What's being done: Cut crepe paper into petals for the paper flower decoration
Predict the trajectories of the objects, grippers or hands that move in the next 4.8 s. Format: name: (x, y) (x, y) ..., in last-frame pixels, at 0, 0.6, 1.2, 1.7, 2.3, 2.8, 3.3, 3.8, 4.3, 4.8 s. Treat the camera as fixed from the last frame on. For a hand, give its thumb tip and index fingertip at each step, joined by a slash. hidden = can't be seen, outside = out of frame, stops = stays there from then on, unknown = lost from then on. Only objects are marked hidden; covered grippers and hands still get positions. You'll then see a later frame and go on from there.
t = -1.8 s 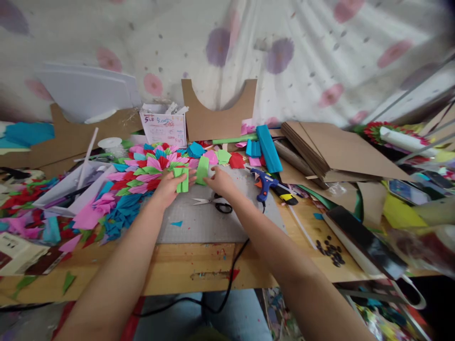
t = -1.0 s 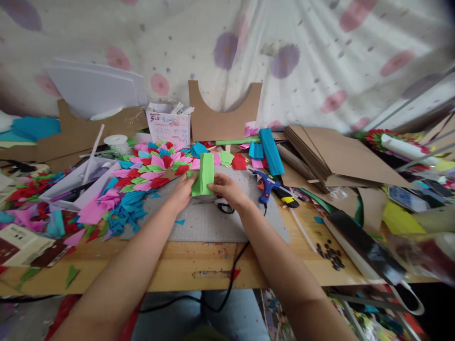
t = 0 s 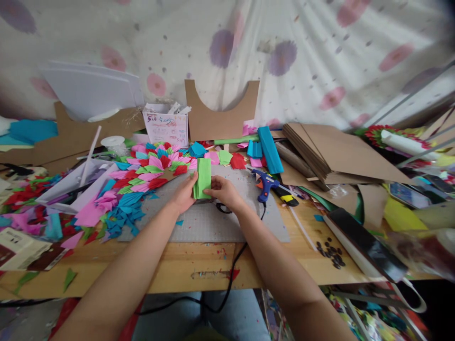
green crepe paper strip: (196, 187) (192, 184) (192, 184) (194, 185) (189, 184) (193, 189) (191, 189) (191, 183) (199, 178) (205, 176)
folded green crepe paper bundle: (204, 178) (201, 178) (231, 182) (231, 182) (232, 183) (296, 173) (289, 176) stops
left hand: (202, 173)/(207, 175) (205, 179)/(205, 176) (192, 170)/(197, 172) (192, 170)/(198, 171) (182, 167)/(196, 172) (191, 171)/(201, 174) (197, 171)/(196, 174) (193, 166)/(196, 172) (190, 166)/(196, 171) (198, 172)/(197, 170)
right hand: (202, 192)/(206, 185) (200, 191)/(207, 184) (240, 189)/(239, 181) (220, 181)/(218, 178) (240, 188)/(241, 182) (299, 178)/(304, 174) (202, 193)/(207, 187) (191, 189)/(197, 192) (209, 179)/(209, 180) (220, 174)/(216, 170)

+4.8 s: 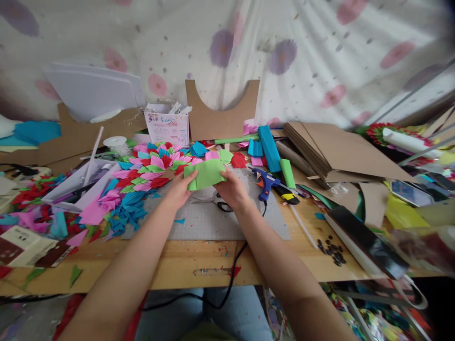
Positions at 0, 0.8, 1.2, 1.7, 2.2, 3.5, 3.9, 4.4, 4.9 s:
green crepe paper strip: (206, 174) (213, 172) (220, 170) (223, 168) (228, 163) (222, 168) (223, 172) (212, 196) (212, 195)
left hand: (199, 171)/(198, 169) (189, 174)/(189, 168) (193, 176)/(185, 168) (190, 175)/(181, 165) (194, 169)/(188, 167) (160, 167)/(155, 164) (150, 186)/(147, 169) (204, 176)/(197, 160) (193, 187)/(190, 177)
right hand: (220, 173)/(217, 168) (245, 167)/(236, 159) (259, 160)/(244, 151) (269, 160)/(266, 148) (280, 155)/(277, 145) (301, 158)/(301, 150) (313, 161)/(319, 155) (224, 168)/(228, 173) (199, 174)/(208, 174)

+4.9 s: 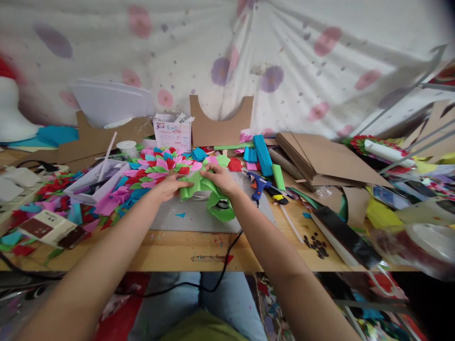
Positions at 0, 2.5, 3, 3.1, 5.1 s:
green crepe paper strip: (210, 191) (210, 168) (220, 167) (223, 165) (248, 166)
right hand: (200, 171)/(208, 173) (252, 148)/(257, 157) (277, 143)/(280, 153) (279, 142)/(282, 153) unknown

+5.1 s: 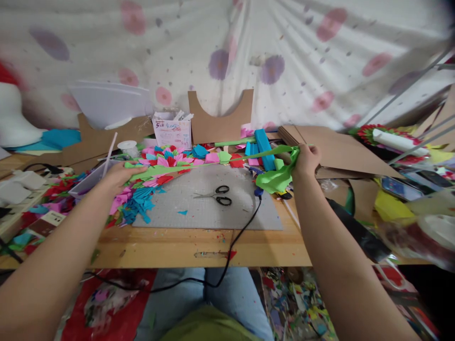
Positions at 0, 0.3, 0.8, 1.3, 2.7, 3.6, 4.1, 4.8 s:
green crepe paper strip: (249, 161) (221, 158) (216, 173) (219, 188) (216, 197) (216, 200) (217, 201) (216, 196)
left hand: (151, 167)/(143, 164) (129, 165)/(122, 159) unknown

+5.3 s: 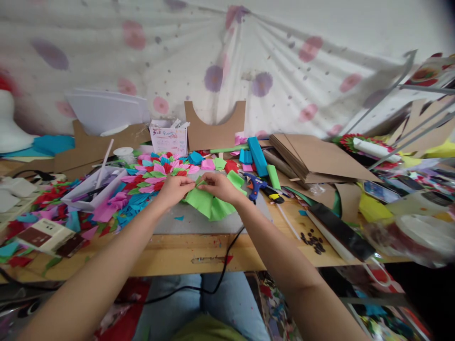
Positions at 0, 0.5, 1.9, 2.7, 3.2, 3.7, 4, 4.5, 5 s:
green crepe paper strip: (212, 203) (212, 204) (154, 165) (157, 167) (148, 170) (167, 167) (173, 167) (172, 162) (176, 164)
left hand: (196, 185)/(196, 188) (200, 190)/(197, 191) (75, 152)/(59, 149) unknown
right hand: (196, 187)/(202, 187) (198, 188)/(203, 185) (241, 179)/(240, 171) (245, 168)/(243, 165) (238, 171)/(236, 166) (247, 171)/(249, 156) (251, 168)/(253, 164) (256, 164)/(260, 164) (259, 161)/(260, 164)

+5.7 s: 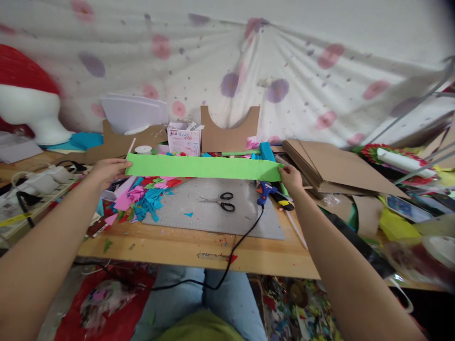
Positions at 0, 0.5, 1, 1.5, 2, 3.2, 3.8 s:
green crepe paper strip: (203, 168) (208, 173) (213, 187) (213, 188) (211, 190) stops
left hand: (135, 163)/(131, 163) (153, 150)/(151, 148) (214, 174)/(214, 174) (213, 178)/(212, 179) (215, 179)/(212, 180) (214, 186)/(213, 184) (214, 187)/(214, 184)
right hand: (278, 169)/(278, 171) (270, 158)/(269, 160) (218, 171)/(219, 161) (217, 174)/(213, 167) (213, 175)/(212, 169) (214, 183)/(213, 179) (215, 183)/(215, 178)

